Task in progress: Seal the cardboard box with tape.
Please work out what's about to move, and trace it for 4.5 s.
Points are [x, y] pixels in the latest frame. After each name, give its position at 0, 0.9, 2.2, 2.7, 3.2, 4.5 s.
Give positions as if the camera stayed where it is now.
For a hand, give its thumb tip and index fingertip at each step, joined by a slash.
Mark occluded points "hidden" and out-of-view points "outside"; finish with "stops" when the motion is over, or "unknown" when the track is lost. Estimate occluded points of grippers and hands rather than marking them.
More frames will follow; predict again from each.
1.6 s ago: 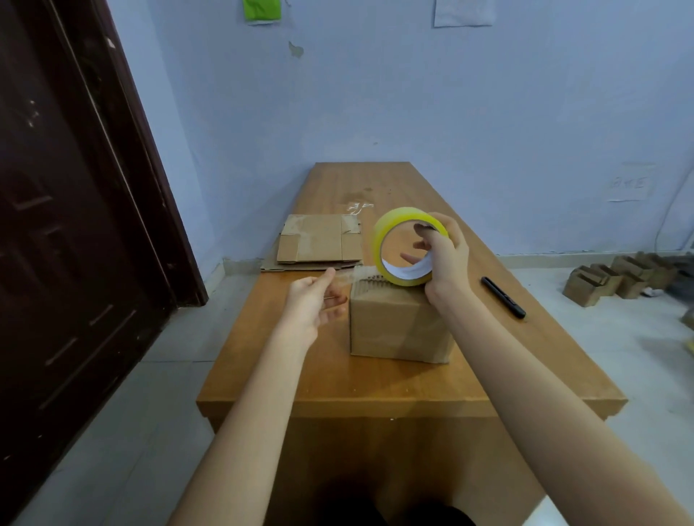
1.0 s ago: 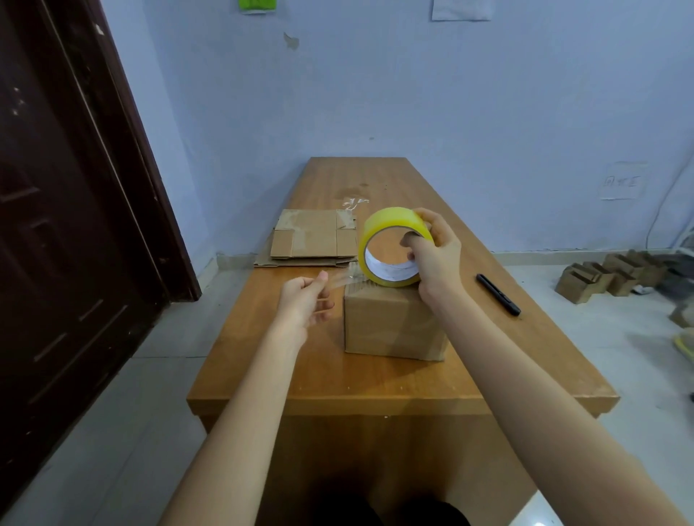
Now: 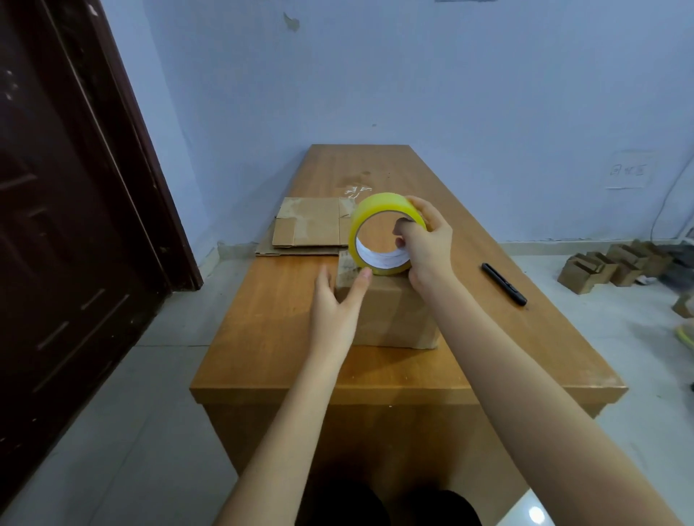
yellow tape roll: [387, 233] [372, 235] [413, 237] [397, 234] [407, 235] [453, 253]
small cardboard box: [388, 304] [375, 305] [391, 303] [373, 297] stops
left hand: [367, 266]/[326, 254] [362, 290]/[346, 283] [394, 294]/[353, 240] [385, 289]/[349, 240] [383, 289]/[349, 238] [377, 294]/[341, 240]
right hand: [400, 234]/[395, 204] [386, 233]/[379, 207] [424, 245]/[425, 233] [415, 232]/[414, 215] [413, 239]/[420, 235] [452, 256]/[457, 255]

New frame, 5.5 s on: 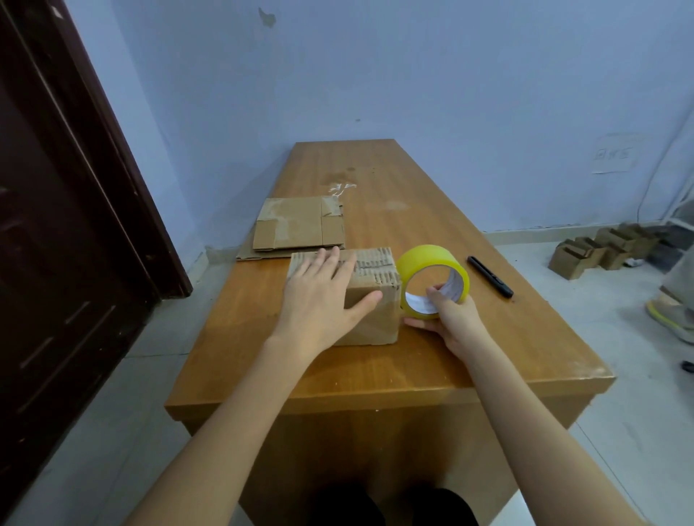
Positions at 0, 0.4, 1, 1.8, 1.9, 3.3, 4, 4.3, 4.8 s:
yellow tape roll: [433, 282] [429, 283] [427, 285] [438, 305] [438, 305] [433, 301] stops
small cardboard box: [345, 296] [339, 297] [337, 296] [337, 295] [337, 295] [334, 300] stops
left hand: [380, 290]/[354, 240] [397, 287]/[351, 263] [406, 287]/[377, 239] [411, 304]/[389, 232] [412, 305]/[387, 232] [402, 310]/[386, 237] [399, 301]/[385, 237] [398, 318]/[382, 237] [400, 320]/[399, 274]
right hand: [425, 286]/[430, 288] [423, 288]/[426, 290] [414, 238]/[408, 226] [411, 259]/[429, 279] [408, 260]/[423, 275] [375, 260]/[366, 259] [362, 262]/[374, 252] [469, 234]/[448, 225] [496, 288]/[499, 283]

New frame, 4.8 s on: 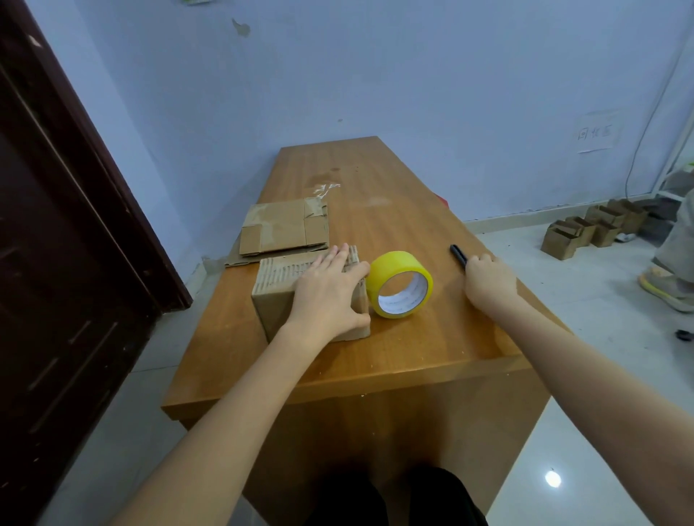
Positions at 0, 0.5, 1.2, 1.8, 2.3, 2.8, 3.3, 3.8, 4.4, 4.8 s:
black utility knife: [464, 261] [441, 240] [412, 237] [406, 238] [382, 275] [379, 283] [375, 277] [379, 284] [392, 300] [427, 275]
left hand: [375, 308]/[372, 266] [374, 307]/[354, 235] stops
right hand: [471, 272]/[474, 267] [452, 252]/[453, 262] [432, 242]/[425, 264] [424, 248]/[408, 263] [395, 271]/[383, 258] [401, 276]/[377, 271] [396, 269]/[371, 267] [400, 275]/[372, 273] [416, 288]/[386, 286] [449, 274]/[418, 265]

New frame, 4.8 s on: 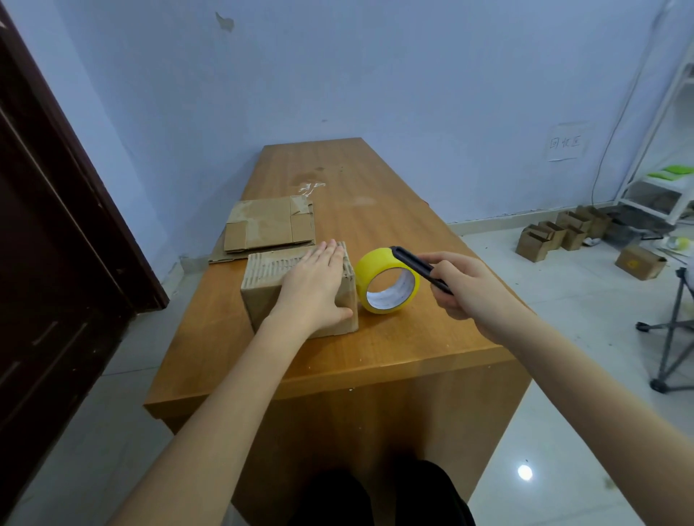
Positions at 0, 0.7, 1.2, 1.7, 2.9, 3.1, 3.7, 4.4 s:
yellow tape roll: [387, 280] [387, 280] [387, 280] [387, 280] [392, 295] [403, 290] [445, 286] [431, 295]
black utility knife: [419, 268] [456, 269] [447, 271] [451, 290] stops
left hand: [357, 302]/[342, 230] [359, 301]/[344, 228] [358, 301]/[344, 229] [358, 299]/[343, 229] [357, 300]/[343, 231] [357, 301]/[342, 231] [350, 301]/[348, 253] [346, 298]/[342, 238]
right hand: [436, 269]/[407, 260] [454, 274]/[463, 272] [450, 273]/[460, 274] [358, 255]/[355, 232] [355, 267]/[361, 263] [371, 259]/[380, 262] [392, 269]/[394, 268] [331, 263]/[327, 237]

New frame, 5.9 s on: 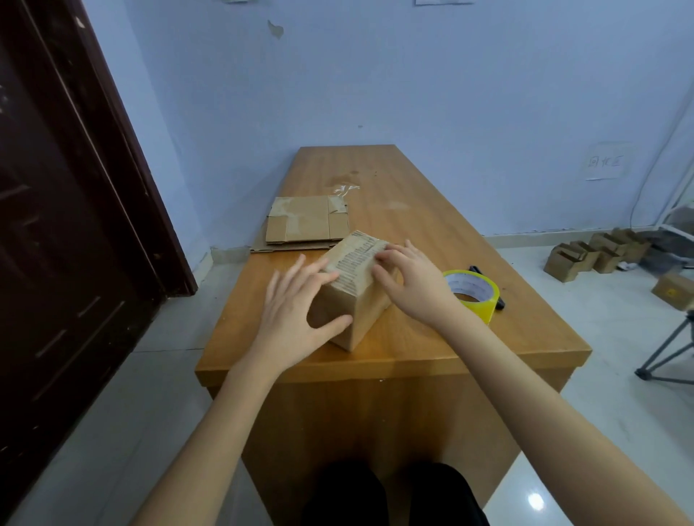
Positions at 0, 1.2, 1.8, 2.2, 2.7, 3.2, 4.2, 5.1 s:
yellow tape roll: [471, 296] [457, 255] [405, 256] [403, 259] [400, 253] [399, 242] [420, 241] [421, 244]
small cardboard box: [351, 287] [379, 284] stops
left hand: [352, 312]/[339, 270] [366, 268]/[364, 272] [367, 233]/[368, 266] [360, 241]/[363, 265] [355, 250]/[349, 259] [349, 258]/[350, 245] [374, 253]/[355, 250] [339, 236]/[330, 248]
right hand: [375, 263]/[374, 253] [462, 265]/[457, 253] [419, 256]/[425, 261] [417, 252]/[425, 260] [389, 235]/[413, 243] [394, 250]/[410, 198] [416, 249]/[421, 241] [442, 250]/[443, 256]

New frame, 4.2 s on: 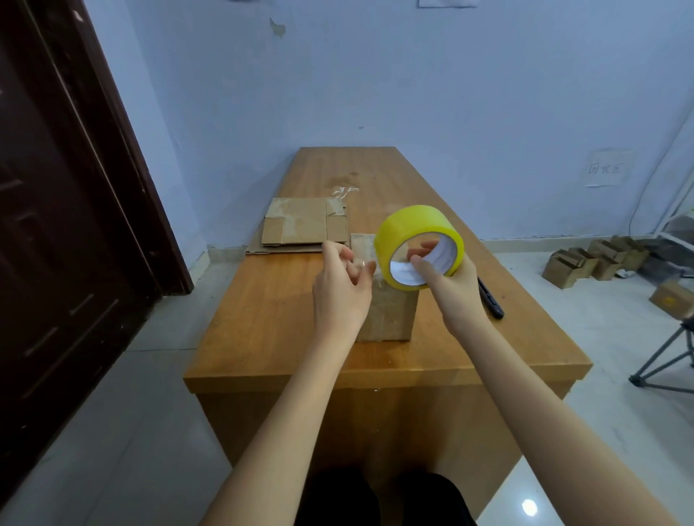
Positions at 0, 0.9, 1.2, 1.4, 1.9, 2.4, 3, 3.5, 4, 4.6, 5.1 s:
yellow tape roll: [419, 247] [419, 251] [423, 256] [426, 253] [471, 257] [465, 282] [449, 285] [437, 282] [430, 280] [427, 279] [422, 276]
small cardboard box: [384, 293] [384, 293] [384, 293] [384, 293] [384, 293] [384, 293] [384, 293] [384, 293] [384, 293] [343, 279] [343, 280]
left hand: [371, 259]/[351, 256] [336, 241]/[326, 253] [338, 237]/[326, 246] [339, 249]/[327, 253] [319, 239]/[310, 248] [338, 254]/[332, 264] [333, 264]/[328, 274] [323, 253]/[316, 264] [322, 278]/[319, 294] [332, 291]/[319, 274] [313, 287]/[301, 277]
right hand: [414, 256]/[420, 248] [441, 258]/[442, 264] [447, 257]/[447, 262] [444, 246]/[440, 241] [496, 262]/[489, 226] [478, 278]/[478, 255] [462, 277]/[458, 256] [445, 272]/[442, 255] [441, 271]/[434, 252] [440, 269]/[431, 254] [436, 267]/[429, 256]

